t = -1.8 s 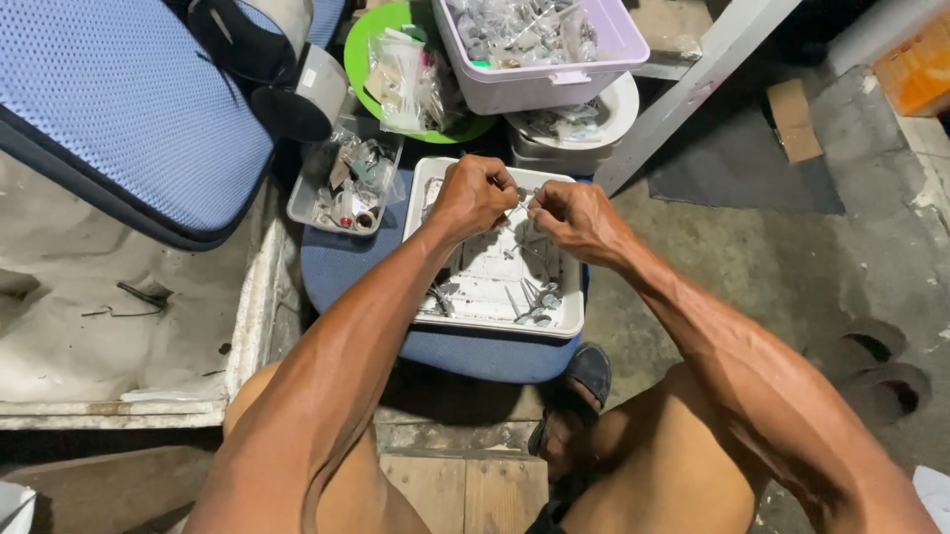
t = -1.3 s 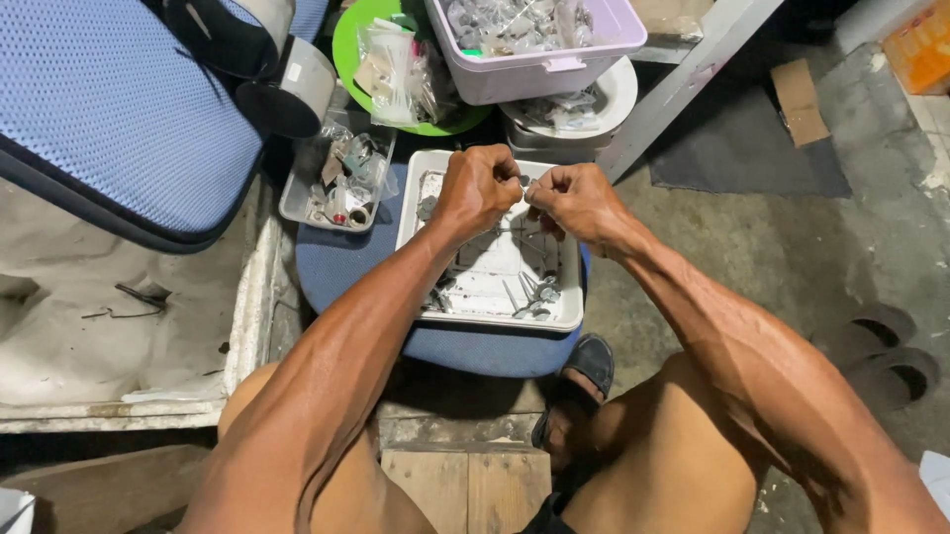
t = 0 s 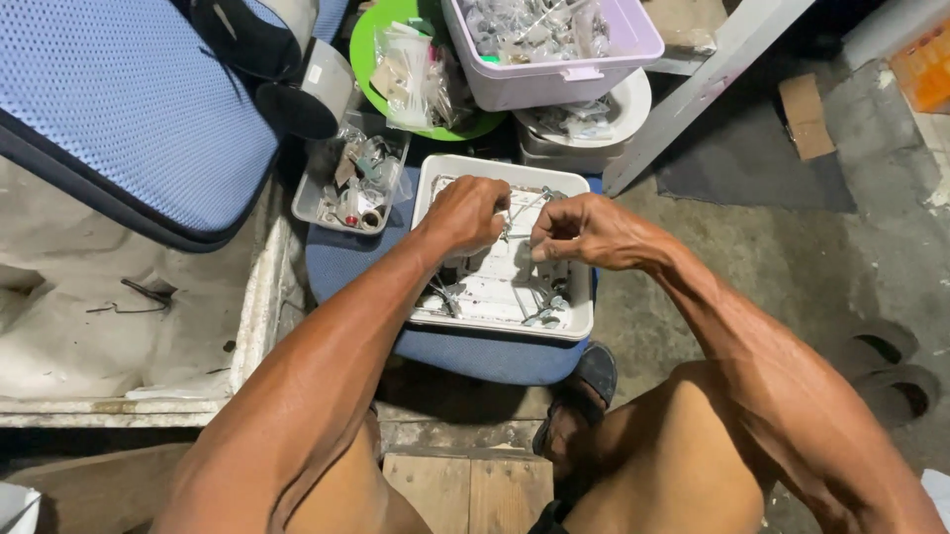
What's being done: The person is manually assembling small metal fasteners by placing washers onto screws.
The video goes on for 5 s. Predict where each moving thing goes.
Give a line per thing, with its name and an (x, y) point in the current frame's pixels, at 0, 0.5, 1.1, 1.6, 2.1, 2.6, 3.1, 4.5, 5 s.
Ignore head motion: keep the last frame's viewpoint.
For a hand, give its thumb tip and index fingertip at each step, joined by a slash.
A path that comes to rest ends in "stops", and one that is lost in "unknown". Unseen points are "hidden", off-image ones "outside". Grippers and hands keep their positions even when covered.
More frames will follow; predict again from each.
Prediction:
silver screw: hidden hidden (561, 236) (569, 235) (566, 223) (560, 218) (551, 202) hidden hidden
silver screw: hidden hidden hidden hidden hidden hidden hidden (517, 205) (537, 202)
left hand: (496, 221)/(502, 213) (522, 241)/(524, 245) (491, 209)/(491, 209) (495, 200)/(498, 199) (535, 198)/(539, 199) (530, 198)/(534, 199) (526, 193)/(533, 196) (471, 207)/(464, 211) (501, 214)/(499, 215)
right hand: (534, 257)/(531, 249) (563, 268)/(555, 265) (577, 238)/(568, 240) (579, 236)/(569, 235) (576, 219)/(563, 213) (571, 216)/(555, 213) (566, 206)/(557, 202) (526, 222)/(530, 216) (537, 210)/(539, 204)

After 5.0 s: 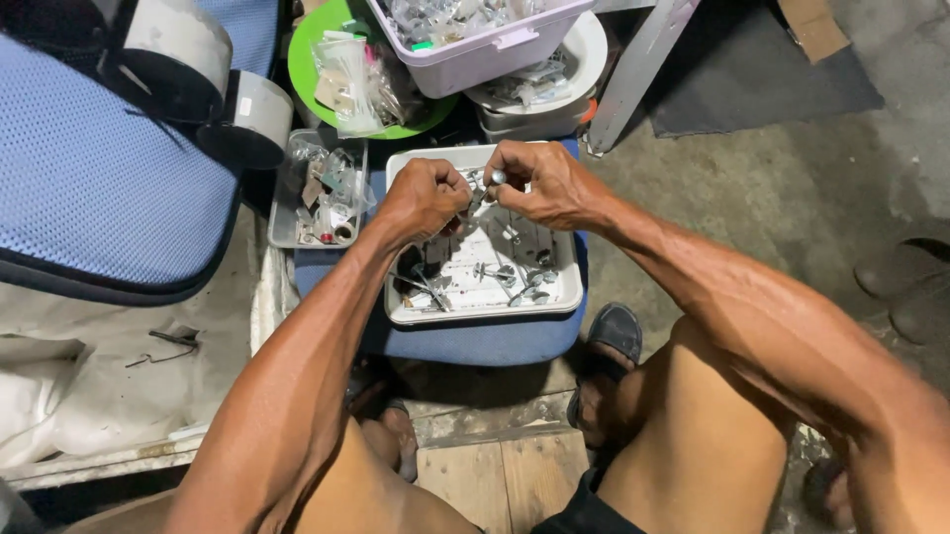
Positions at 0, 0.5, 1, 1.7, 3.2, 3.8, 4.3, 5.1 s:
silver screw: (494, 179) (487, 182) (468, 178) (499, 204) hidden hidden hidden hidden
left hand: (466, 198)/(466, 200) (467, 196)/(473, 189) (456, 176)/(462, 171) (470, 184)/(473, 188) (475, 195)/(480, 187) (491, 204)/(499, 199) (475, 200)/(475, 196) (494, 177)/(496, 181)
right hand: (497, 187)/(496, 181) (491, 188)/(489, 184) (482, 181)/(460, 166) (502, 208)/(497, 198) (516, 194)/(506, 194) (516, 213)/(518, 208) (549, 207)/(544, 201) (525, 195)/(528, 193)

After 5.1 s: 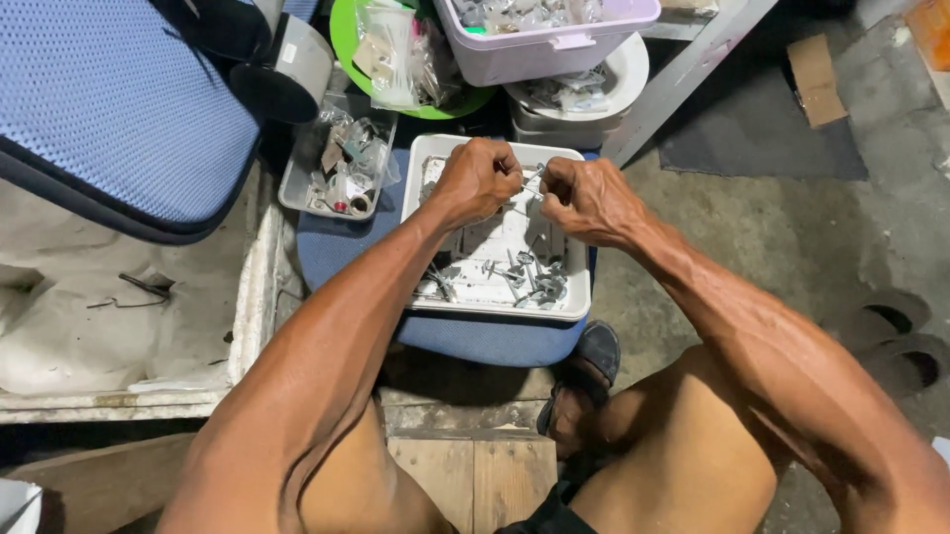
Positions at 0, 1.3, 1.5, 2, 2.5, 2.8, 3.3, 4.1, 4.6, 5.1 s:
silver screw: hidden (496, 176) (499, 174) (520, 157) (522, 163) (509, 167) hidden hidden hidden hidden
silver screw: hidden hidden hidden hidden hidden hidden (529, 172) (542, 172) (540, 176) (548, 170)
gray metal washer: hidden hidden hidden (487, 179) (507, 180) hidden hidden hidden hidden hidden
gray metal washer: hidden hidden hidden hidden hidden hidden hidden (469, 165) (490, 163) (515, 161)
left hand: (518, 177)/(519, 182) (454, 198)/(452, 194) (455, 199)/(453, 195) (480, 181)/(483, 179) (496, 180)/(500, 176) (499, 172)/(504, 170) (478, 197)/(484, 195) (445, 181)/(449, 186) (471, 184)/(468, 172) (507, 165)/(515, 158)
right hand: (547, 200)/(551, 199) (517, 198)/(521, 194) (510, 194)/(517, 190) (515, 171)/(505, 162) (523, 170)/(512, 162) (516, 176)/(497, 160) (548, 200)/(535, 193) (555, 176)/(541, 164) (550, 181)/(538, 169) (562, 183)/(539, 163)

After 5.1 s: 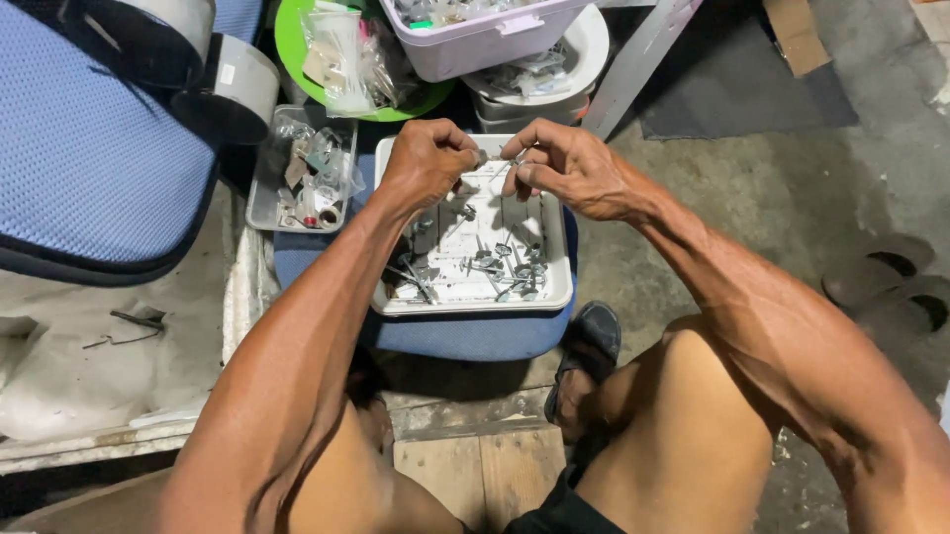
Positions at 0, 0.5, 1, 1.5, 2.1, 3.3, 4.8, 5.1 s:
silver screw: (508, 163) (488, 181) (498, 180) hidden hidden hidden hidden hidden
gray metal washer: hidden hidden hidden (446, 160) hidden (471, 145) hidden hidden
left hand: (472, 161)/(478, 152) (473, 172)/(473, 165) (467, 161)/(471, 165) (429, 171)/(430, 173) (424, 160)/(429, 164) (463, 147)/(463, 135) (440, 168)/(451, 168) (435, 170)/(447, 172)
right hand: (524, 174)/(499, 156) (501, 189)/(482, 187) (511, 186)/(511, 183) (517, 173)/(503, 169) (470, 194)/(462, 196) (505, 170)/(490, 157) (515, 175)/(504, 175) (518, 170)/(518, 173)

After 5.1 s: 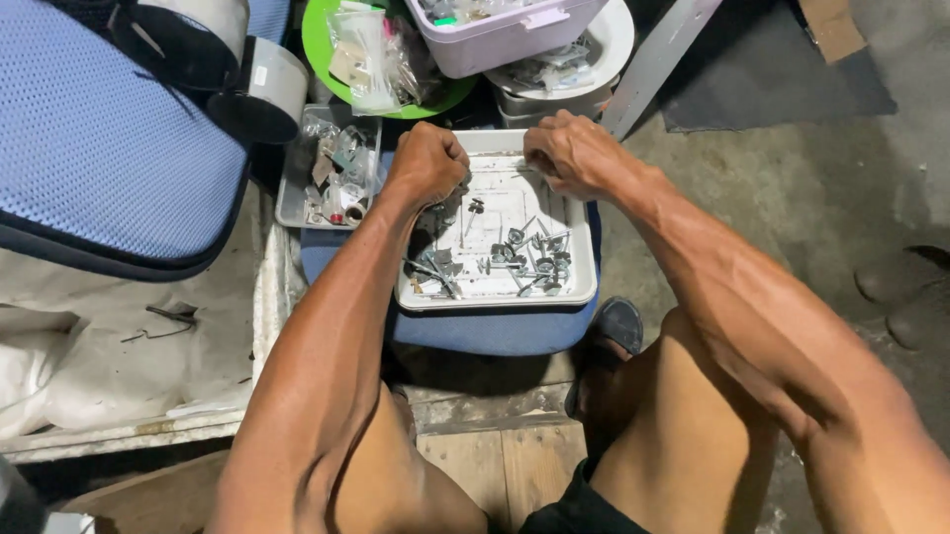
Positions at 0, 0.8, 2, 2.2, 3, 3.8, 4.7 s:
silver screw: hidden (502, 168) (508, 148) (528, 213) hidden hidden hidden
left hand: (456, 168)/(469, 169) (475, 161)/(480, 155) (496, 141)/(498, 145) (452, 151)/(459, 152) (436, 166)/(432, 161) (491, 148)/(495, 147) (509, 157)/(516, 151)
right hand: (539, 167)/(538, 170) (513, 177)/(517, 179) (502, 152)/(508, 150) (528, 178)/(534, 176) (565, 169)/(562, 165) (516, 163)/(525, 174) (524, 161)/(529, 152)

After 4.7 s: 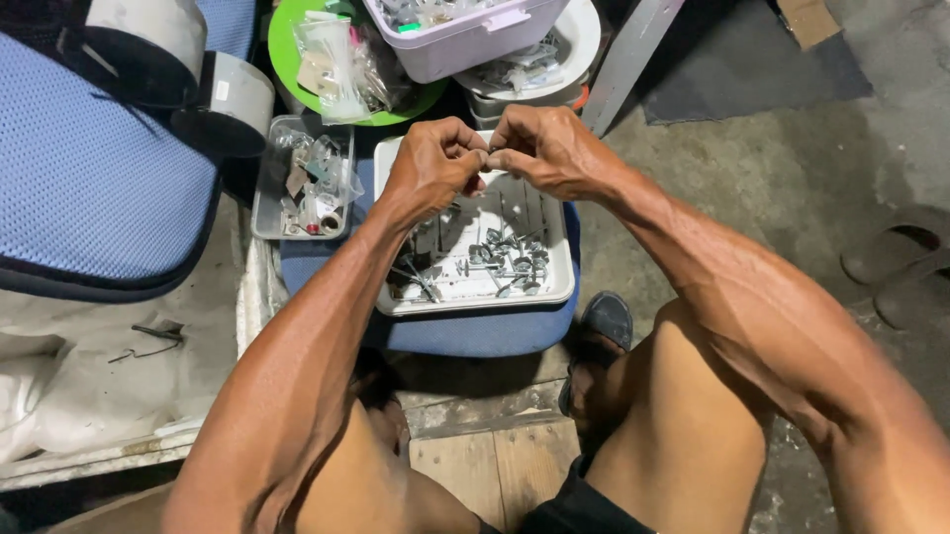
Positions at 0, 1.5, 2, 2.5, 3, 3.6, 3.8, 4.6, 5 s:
silver screw: hidden hidden hidden hidden hidden hidden hidden (475, 176) (506, 161)
gray metal washer: hidden hidden (465, 155) (481, 171) (508, 162) hidden hidden hidden hidden
left hand: (480, 157)/(487, 151) (420, 182)/(434, 183) (459, 161)/(458, 155) (474, 159)/(479, 154) (453, 172)/(453, 175) (484, 219)/(479, 225) (424, 181)/(425, 187) (473, 188)/(465, 199) (459, 199)/(452, 176)
right hand: (494, 160)/(498, 152) (505, 171)/(507, 177) (488, 171)/(481, 165) (489, 169)/(484, 156) (511, 173)/(516, 158) (522, 247)/(522, 244) (530, 232)/(528, 228) (478, 197)/(465, 178) (510, 174)/(506, 162)

